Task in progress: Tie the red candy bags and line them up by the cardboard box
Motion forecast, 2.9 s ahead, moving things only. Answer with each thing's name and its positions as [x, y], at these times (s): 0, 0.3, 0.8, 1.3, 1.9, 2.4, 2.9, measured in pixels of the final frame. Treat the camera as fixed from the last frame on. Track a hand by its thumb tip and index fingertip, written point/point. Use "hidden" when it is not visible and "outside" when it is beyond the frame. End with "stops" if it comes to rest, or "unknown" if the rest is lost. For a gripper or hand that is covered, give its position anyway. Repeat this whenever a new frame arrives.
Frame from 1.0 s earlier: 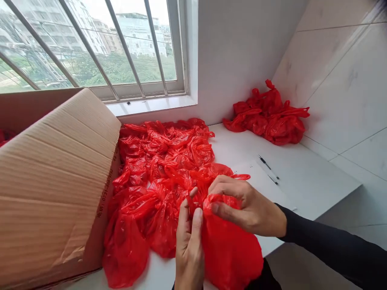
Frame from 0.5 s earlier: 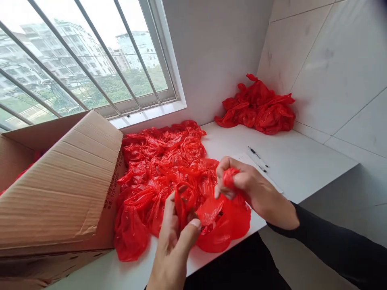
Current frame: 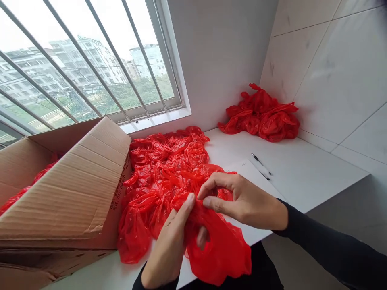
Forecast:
red plastic candy bag: [219, 246] [203, 237] [211, 240] [206, 233] [208, 236] [212, 239] [213, 238]
left hand: [196, 195]/[203, 222] [199, 201]/[203, 210] [186, 216]/[195, 203] [173, 254]/[178, 233] [213, 253]/[210, 225] [217, 255]/[213, 226] [218, 254]/[213, 225]
right hand: [206, 202]/[202, 199] [201, 220]/[195, 205] [192, 209]/[186, 213] [226, 201]/[228, 206] [219, 243]/[205, 220] [223, 244]/[207, 221] [222, 244]/[208, 221]

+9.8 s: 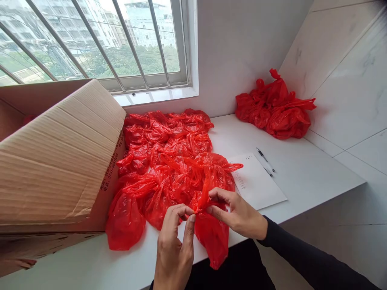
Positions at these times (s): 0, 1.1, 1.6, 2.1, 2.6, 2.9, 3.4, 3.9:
red plastic candy bag: [212, 231] [209, 231] [211, 230] [213, 229] [217, 229] [218, 228] [214, 225] [209, 220]
left hand: [194, 217]/[194, 217] [163, 205]/[165, 200] [195, 215]/[195, 202] [195, 214]/[195, 210] [200, 217]/[198, 207] [202, 214]/[203, 209] [195, 211]/[194, 212] [182, 218]/[177, 210]
right hand: [206, 213]/[204, 208] [206, 217]/[205, 217] [210, 204]/[210, 209] [209, 208]/[211, 201] [208, 207]/[208, 207] [211, 193]/[212, 202] [214, 196]/[213, 200] [228, 198]/[226, 184]

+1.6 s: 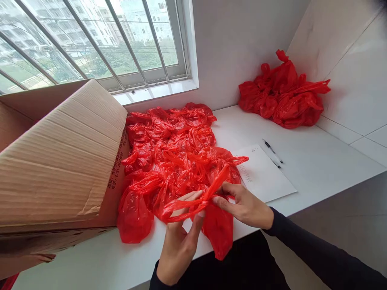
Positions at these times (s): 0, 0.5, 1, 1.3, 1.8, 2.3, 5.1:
red plastic candy bag: [216, 224] [218, 223] [222, 223] [223, 222] [219, 219] [213, 215] [208, 246]
left hand: [200, 210]/[199, 197] [200, 208]/[199, 204] [205, 211]/[202, 202] [207, 209]/[207, 204] [199, 206]/[199, 207] [187, 213]/[181, 205] unknown
right hand: [214, 199]/[215, 203] [213, 202]/[215, 196] [212, 202]/[212, 202] [215, 188]/[216, 197] [218, 191]/[217, 195] [232, 192]/[230, 178] [225, 217]/[221, 223]

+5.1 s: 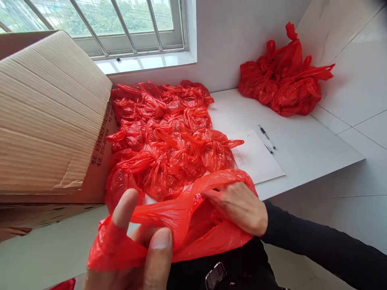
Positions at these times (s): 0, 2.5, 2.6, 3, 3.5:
red plastic candy bag: [197, 222] [208, 214] [208, 213] [215, 210] [216, 208]
right hand: [214, 196]/[211, 201] [223, 193]/[220, 186] [221, 191]/[219, 185] [221, 196]/[223, 185] [222, 190]/[220, 183]

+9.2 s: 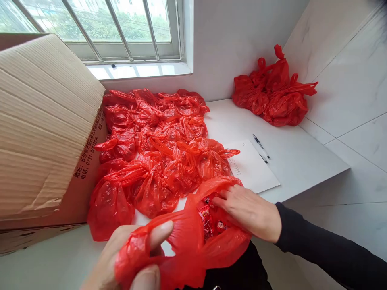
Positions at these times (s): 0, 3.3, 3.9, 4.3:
red plastic candy bag: hidden [206, 234] [196, 247] [197, 249]

